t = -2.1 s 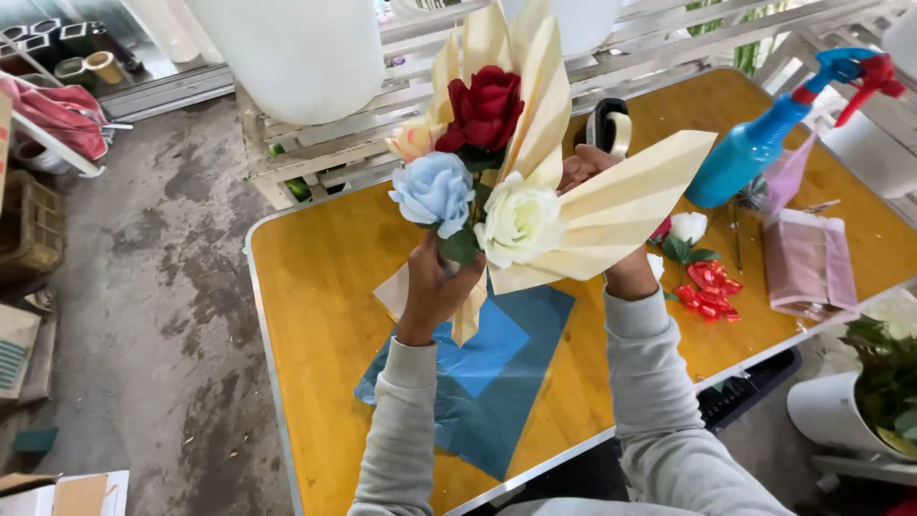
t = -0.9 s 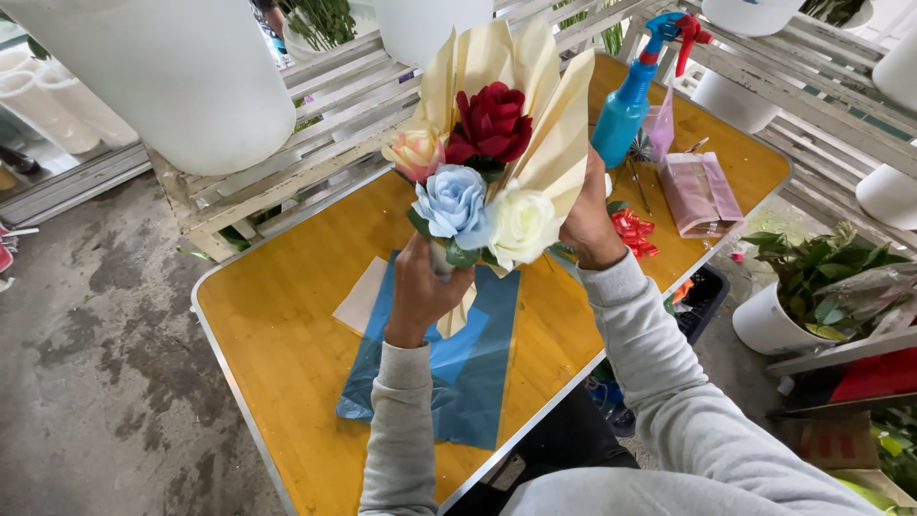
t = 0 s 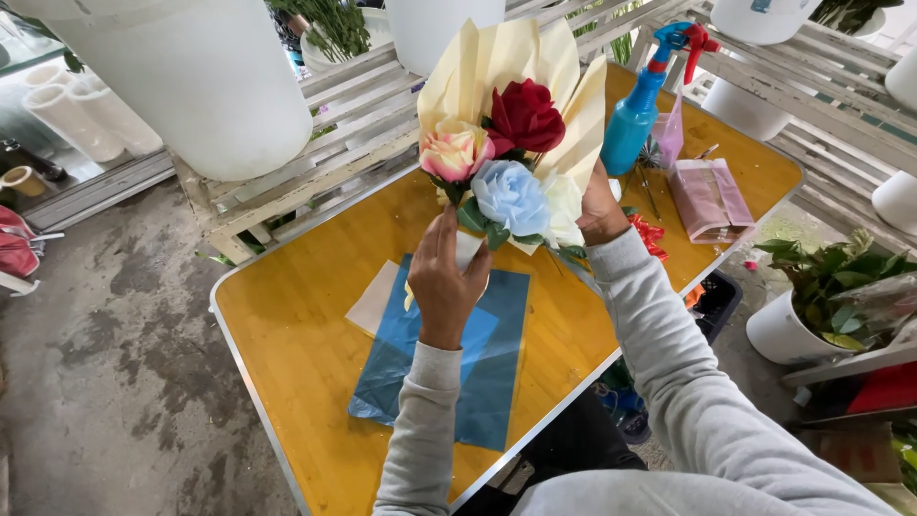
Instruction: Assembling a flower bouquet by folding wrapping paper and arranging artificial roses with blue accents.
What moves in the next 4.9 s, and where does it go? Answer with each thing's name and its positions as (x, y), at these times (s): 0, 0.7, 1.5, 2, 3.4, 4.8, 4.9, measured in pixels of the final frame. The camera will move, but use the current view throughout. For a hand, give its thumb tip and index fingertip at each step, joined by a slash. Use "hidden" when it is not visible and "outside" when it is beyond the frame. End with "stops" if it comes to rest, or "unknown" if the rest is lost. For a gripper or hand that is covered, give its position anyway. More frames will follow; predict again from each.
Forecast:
artificial rose bouquet in cream paper: (494, 158) (452, 153) (459, 156) (471, 152) (491, 156) (506, 160) (509, 161)
pleated cream paper fan: (579, 136) (545, 126) (565, 122) (599, 143) (577, 139) (603, 165) (603, 162)
left hand: (482, 241)/(452, 205) (461, 234)/(408, 214) (473, 234)/(427, 217) (478, 236)/(434, 208) (477, 245)/(445, 212) (496, 255)/(477, 218) (498, 256)/(479, 218)
right hand: (563, 137)/(554, 113) (594, 150)/(560, 131) (474, 246)/(470, 218) (499, 251)/(485, 222) (581, 76)/(595, 74) (607, 146)/(594, 123) (595, 153)/(587, 128)

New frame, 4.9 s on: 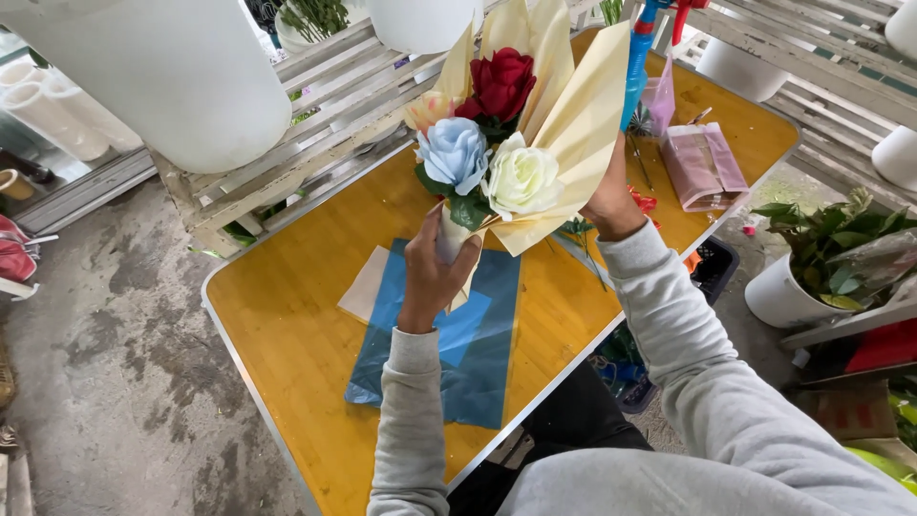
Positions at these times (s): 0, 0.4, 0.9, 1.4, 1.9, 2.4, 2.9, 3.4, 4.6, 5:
artificial rose bouquet in cream paper: (484, 138) (481, 134) (488, 134) (498, 143) (502, 145) (498, 146) (500, 147) (479, 155) (492, 157) (487, 156)
pleated cream paper fan: (582, 133) (589, 130) (590, 123) (600, 132) (591, 145) (597, 144) (607, 138) (573, 143) (599, 155) (592, 156)
left hand: (479, 237)/(458, 199) (471, 236)/(440, 194) (470, 236)/(441, 196) (471, 235)/(440, 198) (470, 235)/(441, 198) (468, 234)/(436, 199) (484, 239)/(444, 210) (474, 237)/(435, 204) (482, 242)/(451, 208) (481, 244)/(455, 212)
right hand: (572, 124)/(563, 98) (563, 144)/(565, 111) (556, 153)/(571, 114) (565, 144)/(574, 109) (559, 142)/(557, 117) (559, 143)/(548, 126) (570, 130)/(552, 120) (579, 134)/(555, 126) (582, 147)/(581, 135) (574, 160)/(581, 141)

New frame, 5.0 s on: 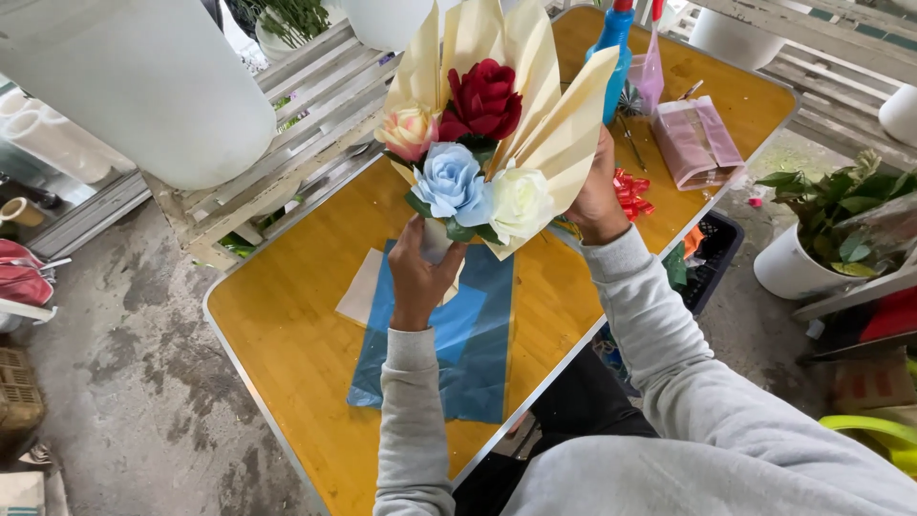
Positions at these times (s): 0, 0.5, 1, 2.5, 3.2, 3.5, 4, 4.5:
artificial rose bouquet in cream paper: (463, 149) (473, 151) (477, 149) (413, 181) (443, 168) (443, 264) (429, 301) (436, 297)
pleated cream paper fan: (567, 140) (573, 138) (573, 144) (451, 157) (498, 155) (473, 220) (452, 266) (450, 270)
left hand: (465, 238)/(436, 208) (460, 239)/(429, 207) (460, 238)/(417, 202) (447, 254)/(439, 232) (442, 252)/(435, 216) (434, 305)/(442, 296) (412, 337)/(410, 332) (440, 349)/(409, 322)
right hand: (549, 146)/(555, 126) (541, 138)/(546, 125) (544, 135)/(546, 114) (449, 142)/(462, 117) (508, 134)/(538, 108) (480, 191)/(474, 191) (463, 244)/(462, 242) (458, 238)/(458, 236)

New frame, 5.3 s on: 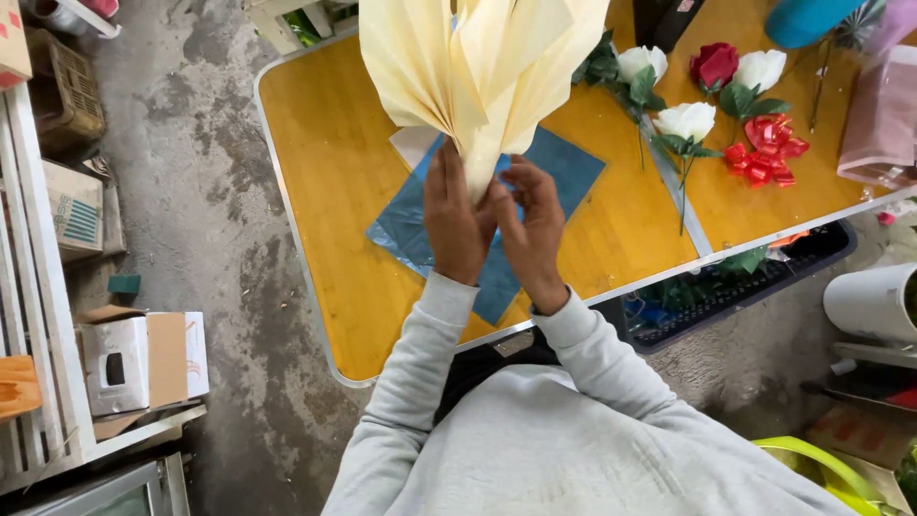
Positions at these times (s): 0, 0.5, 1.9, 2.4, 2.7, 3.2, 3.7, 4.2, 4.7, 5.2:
artificial rose bouquet in cream paper: (451, 79) (487, 74) (413, 122) (425, 110) (453, 105) (484, 91) (481, 94) (504, 98) (469, 97) (494, 109)
pleated cream paper fan: (523, 64) (555, 76) (579, 84) (570, 91) (617, 90) (615, 56) (632, 71) (639, 68) (603, 75) (654, 98)
left hand: (492, 177)/(451, 140) (514, 234)/(496, 171) (465, 225)/(431, 182) (488, 220)/(435, 172) (510, 217)/(453, 173) (525, 205)/(459, 185) (534, 213)/(462, 175) (529, 205)/(469, 182) (509, 208)/(461, 187) (518, 218)/(476, 184)
right hand: (502, 188)/(515, 168) (505, 176)/(515, 168) (526, 183)/(520, 170) (483, 193)/(497, 135) (485, 185)/(497, 130) (497, 170)/(504, 143) (510, 174)/(495, 169) (512, 174)/(519, 152) (513, 175)/(514, 170) (516, 158)/(517, 166)

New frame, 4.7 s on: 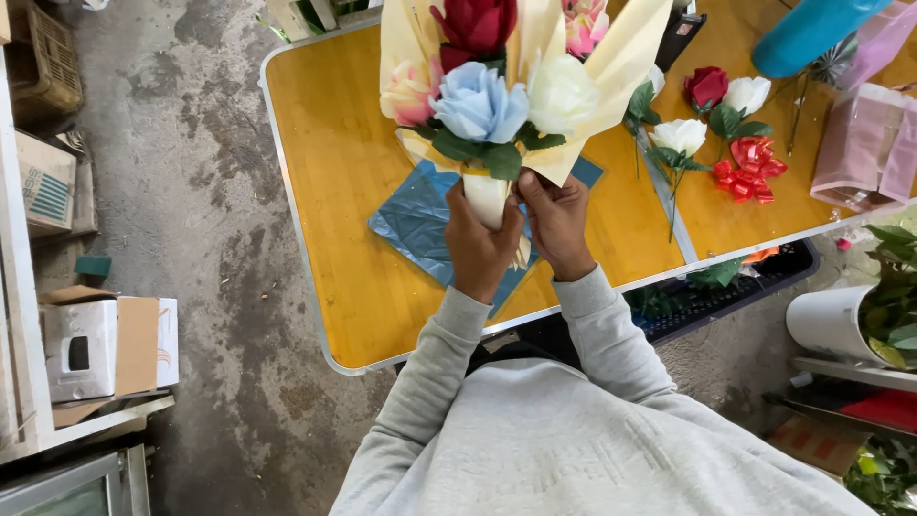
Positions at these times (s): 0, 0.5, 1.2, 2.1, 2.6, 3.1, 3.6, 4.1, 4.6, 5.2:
artificial rose bouquet in cream paper: (487, 89) (511, 103) (540, 113) (544, 105) (557, 94) (559, 94) (539, 95) (537, 83) (519, 83) (546, 85)
pleated cream paper fan: (616, 79) (663, 104) (669, 145) (660, 136) (683, 99) (695, 85) (690, 117) (678, 94) (665, 79) (688, 65)
left hand: (517, 199)/(472, 177) (526, 210)/(488, 174) (538, 203)/(486, 173) (524, 200)/(488, 170) (454, 158)/(452, 130) (481, 163)/(462, 120) (561, 211)/(498, 161) (565, 190)/(516, 161) (547, 173)/(490, 144) (547, 185)/(494, 158)
right hand: (523, 169)/(524, 164) (528, 152)/(527, 160) (520, 179)/(515, 176) (525, 177)/(503, 177) (569, 162)/(514, 166) (562, 174)/(520, 162) (537, 169)/(523, 149) (559, 156)/(546, 140) (569, 169)/(561, 164) (556, 174)/(558, 159)

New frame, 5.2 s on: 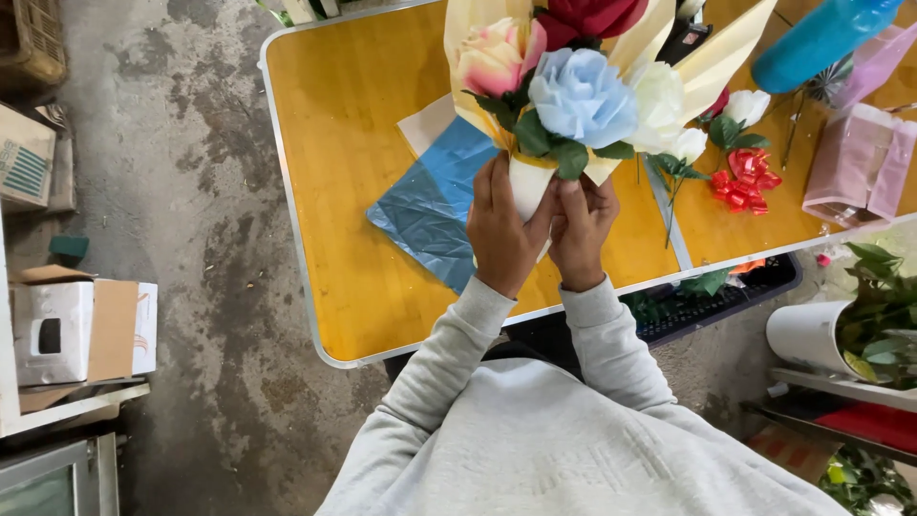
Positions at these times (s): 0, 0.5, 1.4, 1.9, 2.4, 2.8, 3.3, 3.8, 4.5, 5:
artificial rose bouquet in cream paper: (562, 83) (569, 75) (548, 88) (544, 91) (512, 86) (512, 84) (505, 84) (502, 81) (490, 81) (471, 71)
pleated cream paper fan: (705, 72) (707, 81) (693, 87) (687, 88) (635, 80) (643, 79) (638, 77) (639, 69) (634, 66) (644, 89)
left hand: (555, 184)/(505, 154) (552, 182)/(502, 164) (556, 199)/(508, 166) (558, 200)/(512, 173) (532, 198)/(488, 175) (530, 197)/(483, 175) (526, 191)/(478, 173) (523, 188)/(474, 167) (509, 181)/(461, 161) (497, 183)/(449, 157)
right hand: (565, 174)/(568, 158) (582, 187)/(550, 169) (589, 167)/(604, 147) (601, 161)/(605, 158) (573, 152)/(568, 154) (588, 134)/(567, 139) (557, 146)/(554, 155) (552, 143)/(542, 153) (543, 144)/(533, 152) (582, 158)/(586, 148)

